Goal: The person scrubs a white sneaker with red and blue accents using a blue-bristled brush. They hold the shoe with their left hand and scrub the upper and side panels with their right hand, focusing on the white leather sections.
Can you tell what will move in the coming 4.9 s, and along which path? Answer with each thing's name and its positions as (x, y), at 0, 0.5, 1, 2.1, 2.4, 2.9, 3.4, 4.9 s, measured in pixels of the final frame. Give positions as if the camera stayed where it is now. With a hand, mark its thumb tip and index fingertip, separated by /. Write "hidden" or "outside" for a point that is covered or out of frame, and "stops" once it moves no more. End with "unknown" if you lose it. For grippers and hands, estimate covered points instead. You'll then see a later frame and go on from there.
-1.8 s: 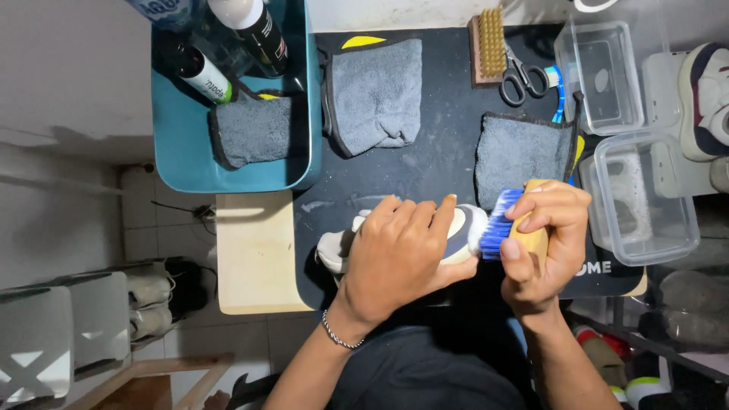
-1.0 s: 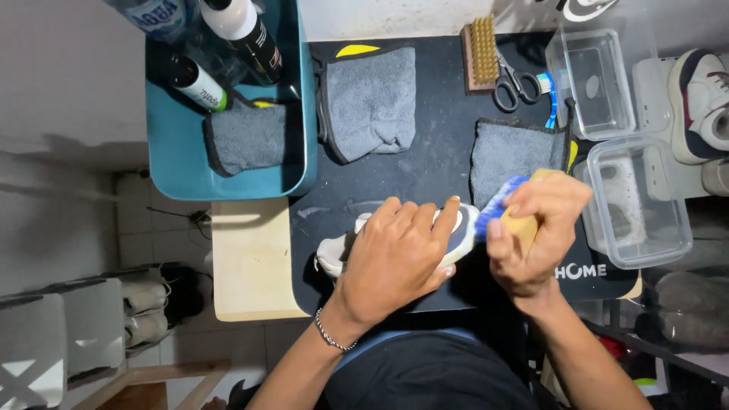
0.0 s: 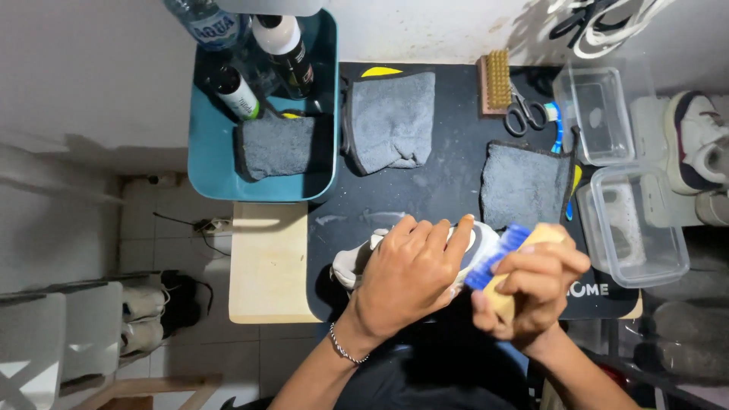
white sneaker with red and blue accents: (417, 257) (417, 258) (415, 254) (419, 265) (415, 267) (415, 270) (420, 281) (414, 307)
wooden brush with blue bristles: (506, 264) (503, 278) (553, 216) (525, 257) (524, 274) (525, 300) (519, 309) (537, 304)
left hand: (450, 263)/(468, 219) (448, 255)/(467, 215) (462, 286)/(467, 217) (469, 288)/(477, 229) (490, 303)/(477, 238) (480, 323)/(474, 240) (475, 340)/(475, 256) (456, 313)/(469, 305)
right hand: (485, 282)/(510, 279) (475, 296)/(505, 289) (544, 224)/(565, 224) (502, 291)/(521, 281) (512, 304)/(527, 292) (528, 333)/(541, 312) (505, 342)/(526, 328) (565, 337)/(554, 316)

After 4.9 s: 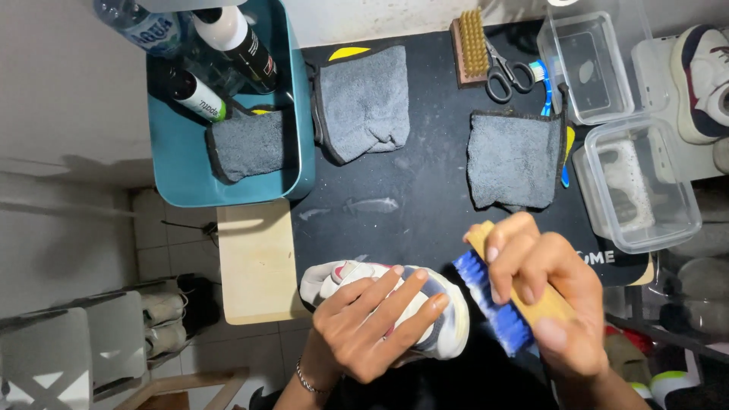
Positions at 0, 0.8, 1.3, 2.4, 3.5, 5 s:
white sneaker with red and blue accents: (387, 305) (397, 301) (402, 303) (403, 289) (394, 302) (398, 286)
wooden brush with blue bristles: (508, 292) (495, 270) (493, 259) (498, 334) (467, 256) (455, 243)
left hand: (431, 306)/(443, 297) (449, 313)/(457, 298) (452, 304)/(462, 294) (451, 320)/(460, 266) (441, 308)/(450, 297) (395, 339)/(405, 341)
right hand: (535, 327)/(529, 302) (490, 309)/(498, 296) (490, 276)/(497, 268) (464, 378)/(491, 360) (482, 259)/(480, 252) (468, 252)/(468, 243)

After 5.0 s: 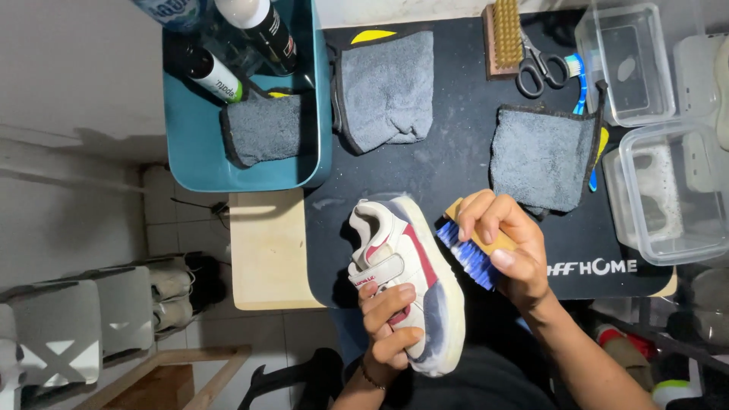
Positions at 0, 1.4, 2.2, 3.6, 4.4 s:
white sneaker with red and blue accents: (410, 282) (394, 252) (427, 296) (429, 306) (427, 320)
wooden brush with blue bristles: (476, 244) (488, 263) (473, 302) (495, 260) (570, 250)
left hand: (405, 336)/(415, 339) (371, 228)/(369, 219) (425, 246)/(414, 275) (428, 247)/(408, 284) (382, 265)/(403, 302)
right hand: (490, 254)/(489, 244) (529, 267)/(511, 257) (450, 330)/(473, 308) (467, 292)/(495, 281) (632, 242)/(569, 228)

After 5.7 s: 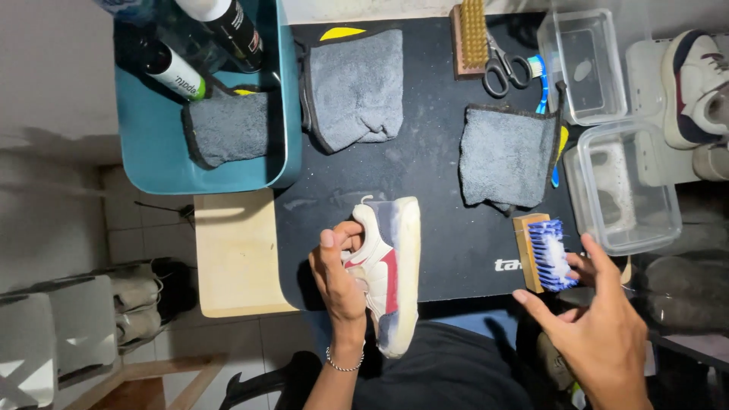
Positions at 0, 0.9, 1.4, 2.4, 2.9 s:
white sneaker with red and blue accents: (385, 273) (357, 292) (357, 283) (377, 317) (401, 319)
wooden brush with blue bristles: (542, 253) (550, 239) (567, 238) stops
gray and yellow microfiber cloth: (509, 157) (509, 157) (509, 157) (512, 156) (438, 214)
left hand: (325, 236)/(370, 233) (281, 220)/(342, 233) (268, 242)/(329, 237) (311, 300)/(360, 290) (380, 274)/(379, 302)
right hand: (525, 295)/(587, 237) (541, 266)/(591, 255) (587, 276)/(616, 285) (517, 187)/(513, 199) (476, 259)/(455, 233)

